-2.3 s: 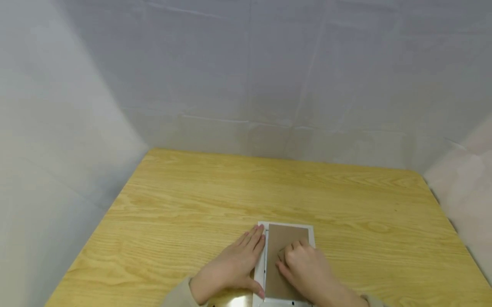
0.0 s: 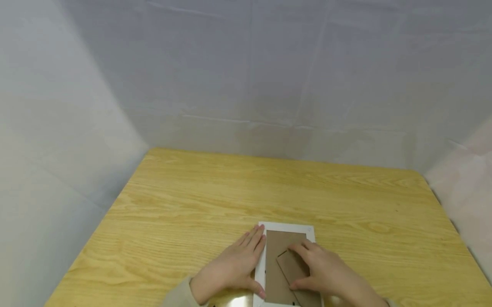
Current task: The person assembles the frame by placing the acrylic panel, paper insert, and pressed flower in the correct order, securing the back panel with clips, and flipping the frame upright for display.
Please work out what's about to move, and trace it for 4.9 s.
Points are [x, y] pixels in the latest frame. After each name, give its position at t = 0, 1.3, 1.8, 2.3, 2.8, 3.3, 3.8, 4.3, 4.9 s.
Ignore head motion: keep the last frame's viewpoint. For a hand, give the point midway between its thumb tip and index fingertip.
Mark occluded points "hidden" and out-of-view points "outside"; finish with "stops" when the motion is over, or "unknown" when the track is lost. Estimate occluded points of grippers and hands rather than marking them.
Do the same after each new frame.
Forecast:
left hand: [260, 261] [260, 250] [261, 254] [260, 263] [265, 244] [263, 255] [261, 259] [256, 266] [256, 264]
right hand: [281, 262] [293, 247] [294, 247] [293, 247] [294, 248] [294, 247] [295, 250] [299, 267] [299, 265]

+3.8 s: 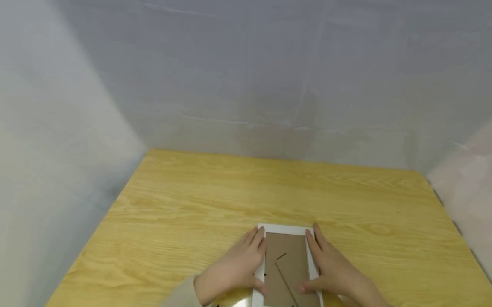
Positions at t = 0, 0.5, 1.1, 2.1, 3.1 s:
white picture frame: [287, 267] [286, 267] [286, 265] [283, 234] [283, 214]
brown back panel with stand: [287, 268] [286, 268] [286, 266] [282, 232] [283, 214]
left hand: [260, 261] [255, 268] [255, 266] [255, 233] [257, 213]
right hand: [294, 253] [299, 270] [298, 267] [294, 234] [292, 211]

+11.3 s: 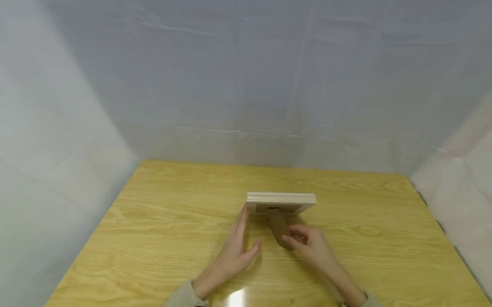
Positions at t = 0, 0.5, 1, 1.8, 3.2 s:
white picture frame: [280, 206] [281, 204] [281, 206] [285, 200] [285, 191]
brown back panel with stand: [278, 209] [278, 208] [278, 209] [283, 205] [293, 203]
left hand: [247, 220] [248, 221] [247, 221] [253, 224] [257, 214]
right hand: [279, 230] [279, 231] [299, 217] [302, 198] [301, 180]

